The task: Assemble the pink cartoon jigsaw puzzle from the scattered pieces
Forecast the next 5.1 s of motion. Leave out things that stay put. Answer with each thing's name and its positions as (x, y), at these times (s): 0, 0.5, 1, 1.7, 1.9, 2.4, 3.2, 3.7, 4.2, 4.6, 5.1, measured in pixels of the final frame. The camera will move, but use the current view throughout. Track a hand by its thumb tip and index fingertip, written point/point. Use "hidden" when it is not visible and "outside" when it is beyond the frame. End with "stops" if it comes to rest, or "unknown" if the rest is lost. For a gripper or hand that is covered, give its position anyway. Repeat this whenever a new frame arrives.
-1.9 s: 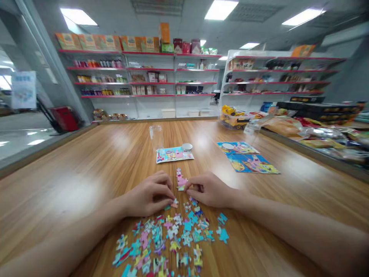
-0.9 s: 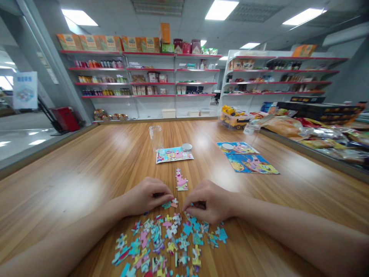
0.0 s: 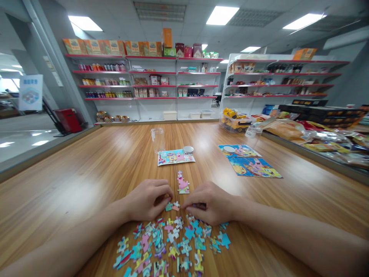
left hand: (169, 198)/(172, 201) (168, 204)/(173, 207) (171, 207)/(164, 211) (172, 198)/(165, 205) (171, 198)/(165, 204) (170, 195)/(162, 202) (140, 252)/(146, 236) (145, 250)/(153, 238) (153, 246)/(166, 236) (135, 208)/(139, 203) (124, 229)/(136, 222)
right hand: (189, 209)/(183, 213) (189, 207)/(182, 209) (187, 251)/(183, 237) (179, 255)/(184, 253) (180, 255)/(183, 253) (182, 220)/(182, 224) (182, 209)/(182, 213) stops

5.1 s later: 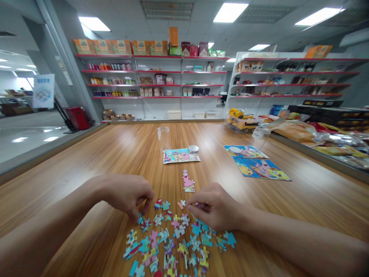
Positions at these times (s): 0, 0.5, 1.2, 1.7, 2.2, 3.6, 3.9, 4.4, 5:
left hand: (133, 222)/(144, 217) (160, 247)/(164, 239) (155, 238)/(168, 228) (153, 243)/(161, 231) (167, 269)/(181, 258) (178, 200)/(192, 194) stops
right hand: (189, 207)/(189, 212) (189, 207)/(189, 212) (190, 208)/(189, 212) (189, 208)/(188, 211) (189, 207)/(187, 210) outside outside (200, 257)/(191, 263) (207, 274)/(197, 271)

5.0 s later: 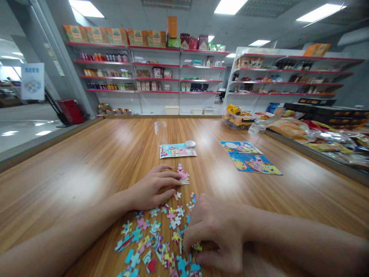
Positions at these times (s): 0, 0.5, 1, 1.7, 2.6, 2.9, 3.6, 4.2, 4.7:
left hand: (175, 192)/(185, 188) (174, 184)/(182, 181) (168, 164)/(167, 169) (169, 168)/(168, 177) (169, 168)/(167, 177) (169, 167)/(167, 177) (166, 161)/(166, 170) (175, 182)/(187, 174) (176, 190)/(187, 182)
right hand: (199, 260)/(189, 257) (186, 209)/(189, 214) (170, 227)/(171, 224) (195, 167)/(199, 180) (200, 165)/(200, 176) (201, 163)/(202, 175) (194, 164)/(197, 176) (190, 173)/(188, 176) (190, 179)/(186, 180)

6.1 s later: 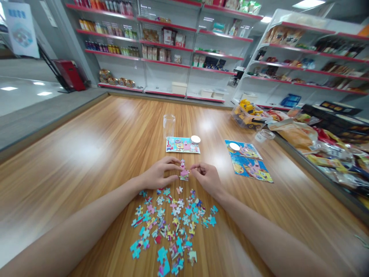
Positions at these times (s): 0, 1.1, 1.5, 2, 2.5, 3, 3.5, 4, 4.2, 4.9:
pale blue patterned jigsaw piece: hidden hidden hidden (160, 201) (163, 201) (167, 202) (168, 202) (187, 176) stops
left hand: (178, 177)/(185, 171) (177, 177)/(185, 176) (178, 176)/(185, 176) (174, 165)/(176, 166) (177, 173)/(183, 172) (178, 180)/(186, 177) (178, 179)/(184, 178) stops
right hand: (192, 170)/(190, 171) (186, 195)/(180, 200) (186, 194)/(180, 199) (189, 181)/(184, 182) (166, 211)/(159, 203) (166, 209)/(166, 200) (166, 209)/(168, 199) (188, 176)/(183, 171) (188, 176)/(183, 172) (192, 179)/(185, 175)

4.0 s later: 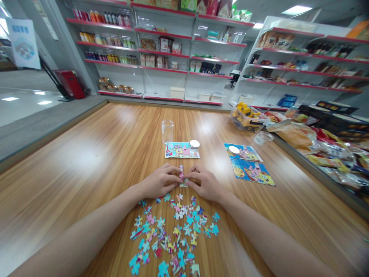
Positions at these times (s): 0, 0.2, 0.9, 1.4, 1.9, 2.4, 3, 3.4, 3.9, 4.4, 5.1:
left hand: (178, 184)/(185, 184) (177, 184)/(185, 184) (177, 183)/(186, 183) (176, 183)/(185, 184) (177, 184)/(186, 185) (178, 185)/(185, 186) (177, 183)/(187, 176) (163, 177)/(171, 168) (161, 178)/(155, 178) (160, 182)/(154, 181) (171, 182)/(162, 186)
right hand: (189, 182)/(183, 177) (189, 181)/(183, 178) (193, 185)/(186, 181) (190, 186)/(184, 182) (193, 183)/(189, 182) (191, 183)/(187, 183) (191, 175)/(187, 177) (191, 178)/(187, 181) (192, 181)/(186, 183) stops

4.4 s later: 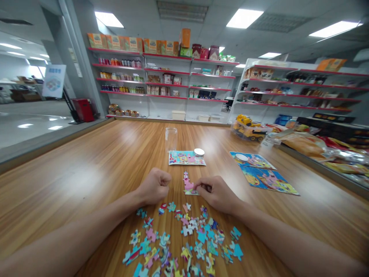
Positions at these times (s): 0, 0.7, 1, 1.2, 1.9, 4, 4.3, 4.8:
left hand: (164, 190)/(158, 187) (177, 190)/(167, 193) (179, 185)/(176, 194) (178, 183)/(178, 192) (171, 168)/(169, 192) (178, 257)/(204, 250) (178, 196)/(189, 172) (175, 185)/(176, 189)
right hand: (199, 190)/(194, 193) (199, 190)/(193, 193) (199, 190)/(193, 193) (200, 190)/(193, 192) (199, 190)/(193, 192) (200, 191)/(194, 193) (200, 187)/(194, 188) (200, 184)/(195, 183)

